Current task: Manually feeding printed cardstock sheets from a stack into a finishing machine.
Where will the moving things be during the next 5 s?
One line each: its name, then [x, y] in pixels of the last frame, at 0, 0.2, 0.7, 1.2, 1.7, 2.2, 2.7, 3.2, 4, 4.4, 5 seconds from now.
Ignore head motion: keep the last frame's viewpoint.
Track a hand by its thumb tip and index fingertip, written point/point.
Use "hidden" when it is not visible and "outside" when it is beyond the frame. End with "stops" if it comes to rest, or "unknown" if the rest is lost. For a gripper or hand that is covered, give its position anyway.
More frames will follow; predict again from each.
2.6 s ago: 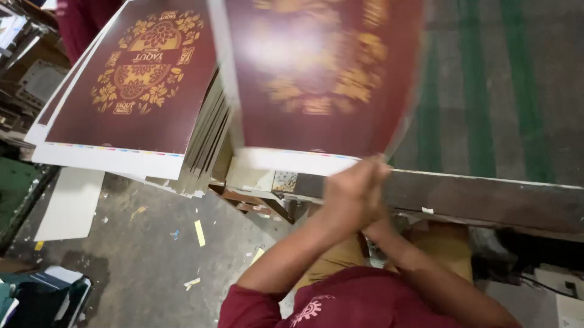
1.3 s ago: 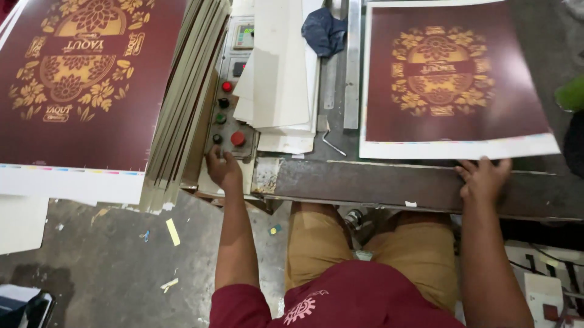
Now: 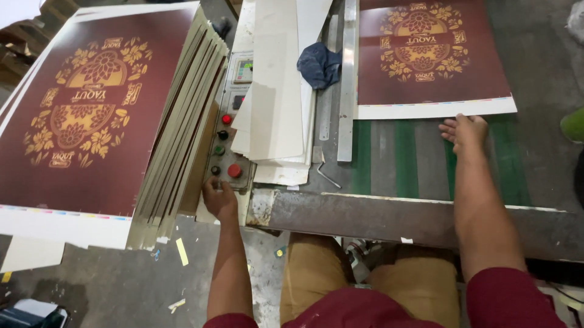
maroon and gold printed sheet: [423, 44] [425, 56] stops
left hand: [223, 182]/[214, 178] [225, 178]/[214, 174] [216, 160]/[204, 161] [220, 169]/[214, 168] [218, 170]/[213, 169] [219, 170]/[213, 168] [220, 171]/[214, 172] [220, 172]/[214, 170] [220, 170]/[213, 169] stops
right hand: [460, 115]/[460, 113] [454, 134]/[467, 126] [452, 204]/[471, 187] [440, 212]/[456, 196] [439, 215]/[455, 199] [439, 215]/[454, 199] [440, 216]/[455, 199] [441, 217]/[457, 201] [441, 218]/[457, 201] [442, 218]/[456, 204] [438, 208]/[452, 193]

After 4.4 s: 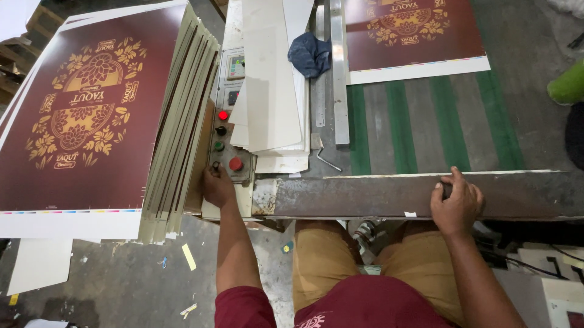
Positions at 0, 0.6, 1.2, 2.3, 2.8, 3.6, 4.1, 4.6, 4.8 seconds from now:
maroon and gold printed sheet: [88, 102] [88, 102] [100, 117] [233, 135] [391, 100] [422, 109] [417, 88] [412, 74] [429, 55]
left hand: [221, 165]/[212, 167] [222, 163]/[209, 164] [152, 226]/[134, 217] [358, 197]/[353, 193] [305, 163]/[302, 160] [222, 163]/[214, 164] stops
right hand: [441, 187]/[453, 171] [436, 177]/[449, 160] [452, 191]/[463, 173] [345, 236]/[340, 202] [442, 188]/[448, 183] [471, 193]/[471, 188] [458, 161]/[456, 158] [457, 163]/[453, 163] [460, 174]/[465, 166]

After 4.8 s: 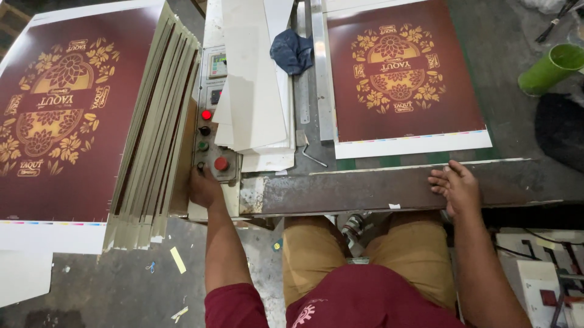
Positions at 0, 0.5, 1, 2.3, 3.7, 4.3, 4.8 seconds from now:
maroon and gold printed sheet: [58, 105] [58, 105] [60, 107] [338, 100] [414, 123] [411, 105] [404, 79]
left hand: [206, 165]/[198, 166] [214, 179]/[208, 175] [124, 227]/[75, 235] [251, 156]/[246, 151] [207, 160]/[200, 162] [211, 166]/[197, 165] [101, 225]/[81, 219]
right hand: [448, 169]/[452, 161] [440, 171]/[448, 158] [438, 173]/[444, 162] [415, 188]/[414, 183] [472, 218]/[471, 216] [451, 192]/[450, 187] [439, 150]/[438, 149]

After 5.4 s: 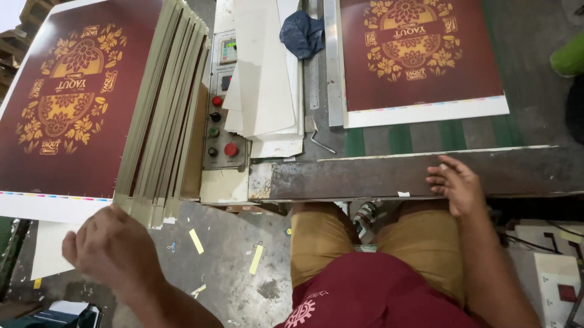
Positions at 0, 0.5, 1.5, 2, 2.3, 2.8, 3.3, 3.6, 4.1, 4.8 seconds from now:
maroon and gold printed sheet: [71, 89] [78, 89] [333, 81] [412, 91] [429, 98] [424, 89] [420, 57] stops
maroon and gold printed sheet: hidden hidden [77, 87] [77, 87] [77, 87] [77, 87] [77, 94] [79, 96] [218, 111] [362, 99]
left hand: [118, 212]/[117, 220] [114, 203]/[106, 213] [350, 184]/[339, 158] [122, 215]/[90, 216] [121, 219]/[87, 228] [115, 218]/[97, 220] [101, 216]/[100, 236] [83, 219]/[89, 219] [343, 168]/[334, 180] [165, 171]/[160, 167]
right hand: [445, 167]/[444, 157] [423, 175]/[417, 166] [390, 180]/[385, 179] [478, 188]/[480, 182] [501, 197]/[502, 190] [486, 171]/[485, 167] [473, 151]/[470, 145] [463, 176]/[463, 163] [342, 212]/[335, 184] [444, 182]/[443, 176]

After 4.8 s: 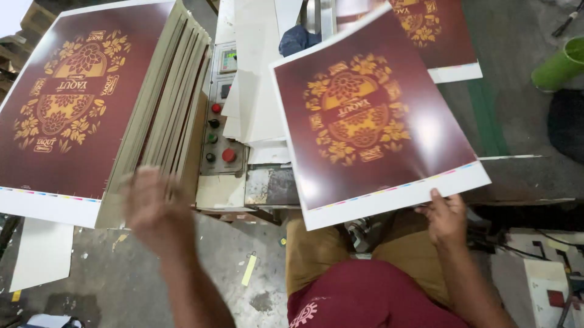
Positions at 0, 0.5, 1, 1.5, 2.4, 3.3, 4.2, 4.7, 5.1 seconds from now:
maroon and gold printed sheet: [356, 111] [416, 114] [434, 121] [419, 103] [414, 62] hidden hidden hidden hidden
maroon and gold printed sheet: [73, 89] [73, 89] [89, 96] [131, 103] [234, 97] [371, 118] [398, 107] [393, 95] [397, 82]
left hand: [163, 175]/[159, 172] [125, 210]/[85, 213] [56, 222]/[64, 228] [183, 188]/[183, 198] [342, 168]/[337, 167] [212, 157]/[204, 155] [215, 151]/[207, 152] [216, 154]/[206, 155] [116, 194]/[121, 195]
right hand: [434, 191]/[433, 185] [499, 201]/[503, 194] [512, 217]/[515, 209] [482, 182]/[486, 174] [346, 206]/[344, 182] [470, 198]/[477, 185] [510, 215]/[522, 201] [499, 210]/[500, 199] [477, 182]/[479, 175]

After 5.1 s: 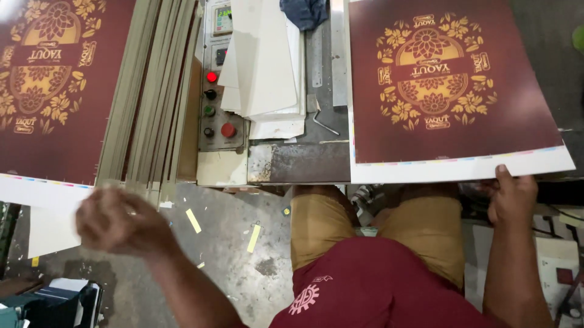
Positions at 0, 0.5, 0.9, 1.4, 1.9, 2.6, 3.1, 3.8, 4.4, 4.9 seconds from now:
maroon and gold printed sheet: [433, 74] [462, 35] [462, 35] [462, 35] [462, 35] hidden hidden hidden hidden hidden
maroon and gold printed sheet: [46, 60] [54, 71] [64, 78] [250, 79] [365, 72] [456, 98] [444, 84] [429, 39] [429, 39] hidden
maroon and gold printed sheet: hidden hidden hidden [46, 69] [46, 69] [55, 75] [77, 72] [195, 94] [332, 68] [409, 91]
left hand: [110, 187]/[116, 188] [99, 214]/[72, 215] [115, 180]/[113, 200] [385, 162]/[374, 160] [192, 153]/[185, 149] [99, 217]/[85, 232] [125, 194]/[133, 210] [303, 172]/[301, 167] [327, 136]/[317, 130] [211, 128]/[199, 130]
right hand: [500, 166]/[503, 157] [500, 162]/[512, 152] [450, 166]/[451, 154] [345, 190]/[346, 178] [437, 172]/[437, 164] [526, 207]/[527, 198] [497, 183]/[500, 173] [416, 168]/[416, 154] [427, 165]/[431, 157] [496, 193]/[502, 181]

